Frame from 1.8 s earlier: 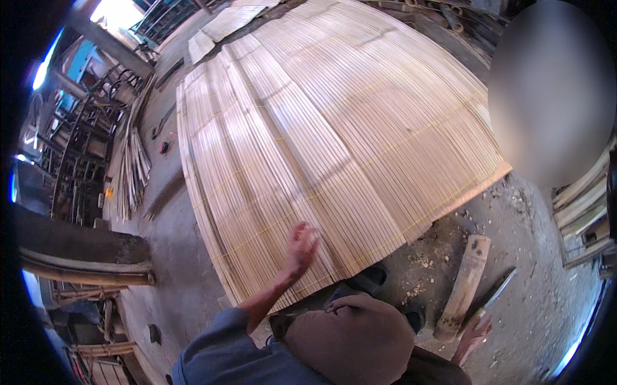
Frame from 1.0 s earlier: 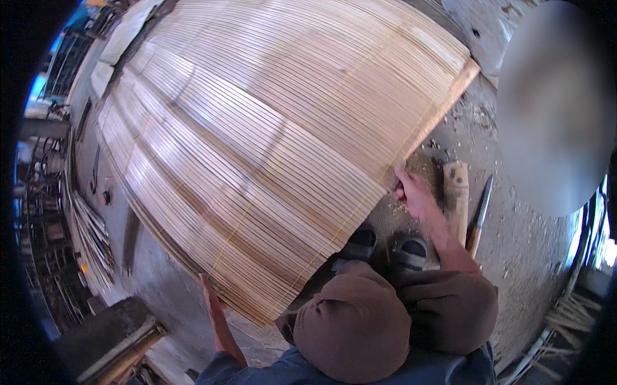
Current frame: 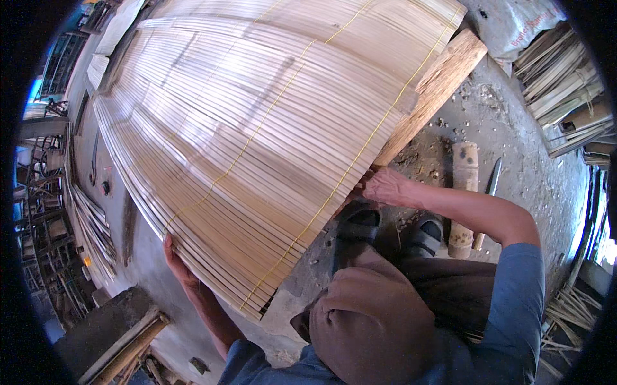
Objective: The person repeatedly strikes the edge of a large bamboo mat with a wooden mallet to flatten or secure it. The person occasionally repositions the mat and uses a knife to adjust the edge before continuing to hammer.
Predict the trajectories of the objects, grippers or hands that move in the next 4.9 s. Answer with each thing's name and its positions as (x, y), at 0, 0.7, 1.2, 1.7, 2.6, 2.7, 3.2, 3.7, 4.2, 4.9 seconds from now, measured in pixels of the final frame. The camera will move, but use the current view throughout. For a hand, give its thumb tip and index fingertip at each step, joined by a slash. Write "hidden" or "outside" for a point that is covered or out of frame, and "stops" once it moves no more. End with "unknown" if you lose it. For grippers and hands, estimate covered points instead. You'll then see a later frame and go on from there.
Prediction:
large bamboo slat mat: (255, 116) (252, 100) (264, 92) (266, 76) (273, 77) (273, 77) (294, 106) (265, 118) (281, 107) (264, 121)
long knife with wooden handle: (492, 191) (492, 191) (492, 191) (492, 191) (493, 182) (497, 176) (490, 204) stops
long wooden plank: (400, 137) (400, 137) (400, 137) (400, 137) (400, 137) (400, 137) (400, 137) (400, 137) (365, 196) (409, 233)
left hand: (169, 234)/(179, 222) (164, 225)/(172, 210) (201, 255)/(198, 249) (344, 209)/(327, 169) (337, 211)/(319, 184) (337, 213)/(320, 184) (350, 210)/(332, 182) (338, 232)/(313, 234) (251, 291)/(249, 294) (292, 304)/(283, 312)
right hand: (373, 203)/(360, 191) (309, 236)/(313, 229) (364, 187)/(373, 186) (408, 97)/(412, 100) (475, 200)/(477, 208) (477, 188)/(480, 192) (420, 73)/(428, 82) (418, 60)/(431, 71) (405, 60)/(412, 61) (450, 93)/(453, 96)

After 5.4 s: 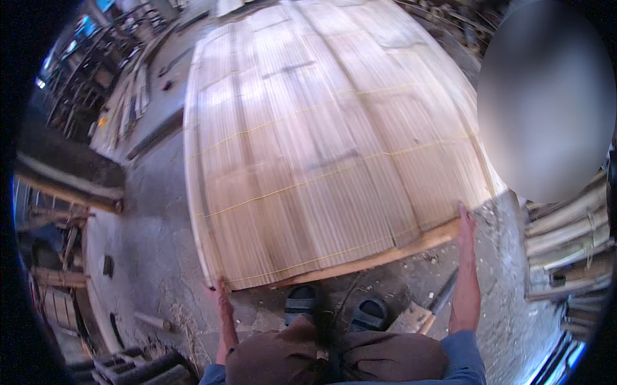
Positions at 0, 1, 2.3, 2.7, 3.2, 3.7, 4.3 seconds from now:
large bamboo slat mat: (323, 130) (334, 143) (353, 176) (350, 173) (358, 166) (396, 171) (354, 177)
long wooden plank: (362, 264) (355, 274) (386, 300) stops
left hand: (217, 276)/(205, 279) (211, 269)/(201, 273) (178, 253)/(160, 247) (300, 306)/(299, 273) (278, 301)/(279, 274) (298, 300)/(303, 273) (331, 273)/(338, 248)
right hand: (463, 204)/(461, 209) (463, 210)/(465, 216) (504, 238)/(501, 246) (493, 234)/(490, 239) (483, 240)/(477, 247) (480, 264)/(489, 265) (372, 327)/(370, 325)

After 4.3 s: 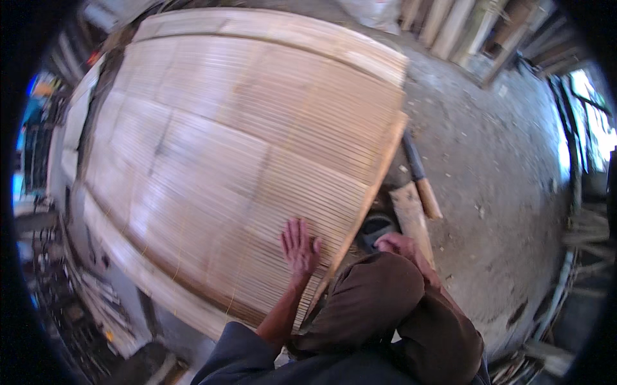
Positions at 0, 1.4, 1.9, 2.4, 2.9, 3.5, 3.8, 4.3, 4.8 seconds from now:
long knife with wooden handle: (419, 175) (379, 215) (334, 267) (338, 222) (351, 203) stops
thick bamboo tube mallet: (414, 226) (414, 226) (414, 237) (409, 234) (402, 245) (395, 243) stops
left hand: (319, 239)/(302, 220) (357, 243)/(356, 234) (369, 299)/(357, 281) (338, 247)/(334, 249) (350, 223)/(345, 229) (355, 218)/(342, 224) (357, 221)/(342, 224) stops
right hand: (383, 245)/(381, 244) (384, 259)/(387, 238) (409, 243)/(428, 223) (399, 256)/(418, 227) (401, 267)/(400, 244) (391, 263)/(389, 246) (386, 264)/(381, 249) (387, 264)/(383, 248) (384, 268)/(385, 247)

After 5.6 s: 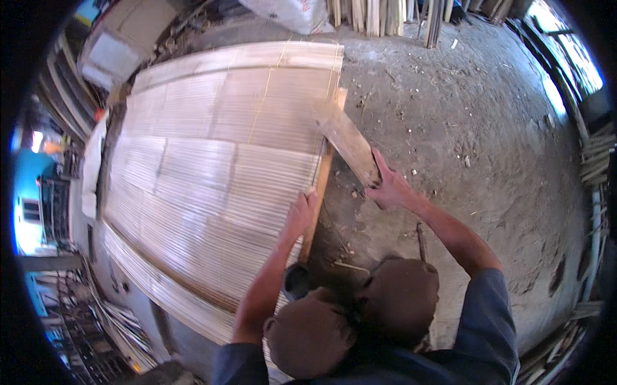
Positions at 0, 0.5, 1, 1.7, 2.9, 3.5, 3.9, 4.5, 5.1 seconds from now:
long knife with wooden handle: (314, 179) (308, 181) (311, 179) (306, 185) (312, 186) (306, 186) (302, 191) (304, 195) (308, 194)
thick bamboo tube mallet: (349, 144) (446, 37) (364, 165) (444, 55) (484, 37) (366, 175) (386, 86) (355, 155) (389, 77)
left hand: (320, 197)/(308, 195) (310, 197)/(299, 202) (316, 194)/(302, 199) (307, 206)/(302, 201) (316, 201)/(308, 206) (309, 203)/(297, 207) (303, 204)/(296, 210) (308, 216)/(299, 213) (310, 208)/(300, 212)
right hand: (368, 191)/(372, 150) (430, 21)/(491, 1) (366, 198)/(379, 167) (418, 70)/(475, 24) (419, 82)/(474, 48) (365, 206)/(377, 189) (383, 163)/(411, 119) (364, 185)/(368, 173) (385, 141)/(412, 99)

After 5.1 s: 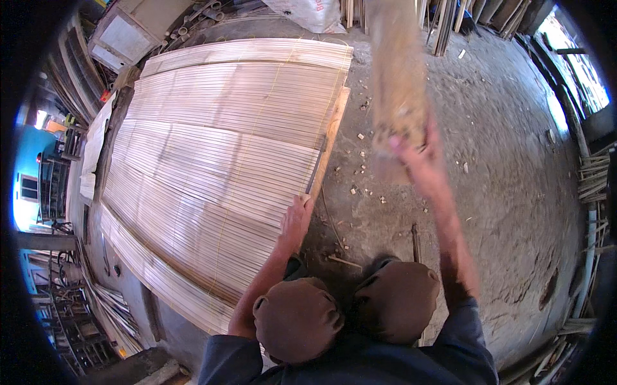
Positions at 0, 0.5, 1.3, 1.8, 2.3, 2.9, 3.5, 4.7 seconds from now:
long knife with wooden handle: (309, 187) (313, 189) (301, 191) (307, 192) (302, 189) (304, 191) (299, 196) (301, 200)
thick bamboo tube mallet: (398, 77) (354, 152) (419, 76) (364, 150) (386, 105) (362, 161) (395, 88) (472, 59)
left hand: (311, 201)/(301, 205) (312, 208)/(307, 204) (298, 215)/(296, 206) (307, 214)/(297, 217) (303, 204)/(297, 204) (305, 204)/(295, 209) (295, 217)/(294, 208) (299, 212)/(293, 218)
right hand: (390, 136)/(419, 101) (369, 187)/(380, 155) (399, 126)/(439, 83) (366, 179)/(380, 158) (383, 150)/(403, 127) (362, 199)/(381, 168) (387, 148)/(423, 106) (446, 74)/(508, 48)

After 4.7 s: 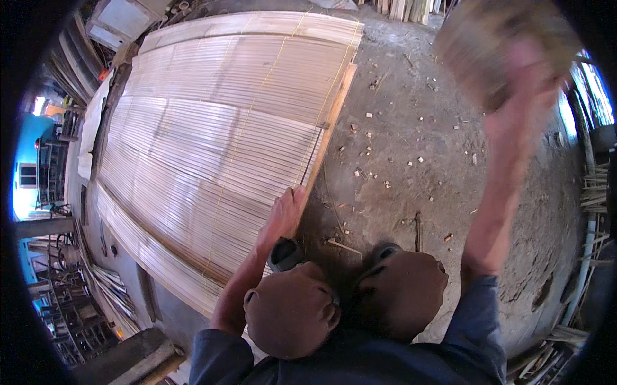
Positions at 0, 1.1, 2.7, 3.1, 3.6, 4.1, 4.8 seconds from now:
long knife with wooden handle: (303, 179) (309, 178) (301, 199) (307, 191) (305, 191) (299, 198) (294, 200)
thick bamboo tube mallet: (501, 48) (375, 159) (494, 66) (360, 148) (369, 136) (379, 131) (343, 150)
left hand: (301, 192)/(294, 197) (311, 196)/(300, 192) (300, 210)/(294, 213) (310, 208)/(297, 208) (308, 210)/(297, 210) (300, 212)/(292, 216) (293, 217)/(283, 216)
right hand: (473, 59)/(538, 45) (378, 187)/(387, 176) (410, 138)/(475, 93) (365, 199)/(383, 159) (369, 193)/(395, 152) (377, 202)/(402, 156) (355, 199)/(370, 156)

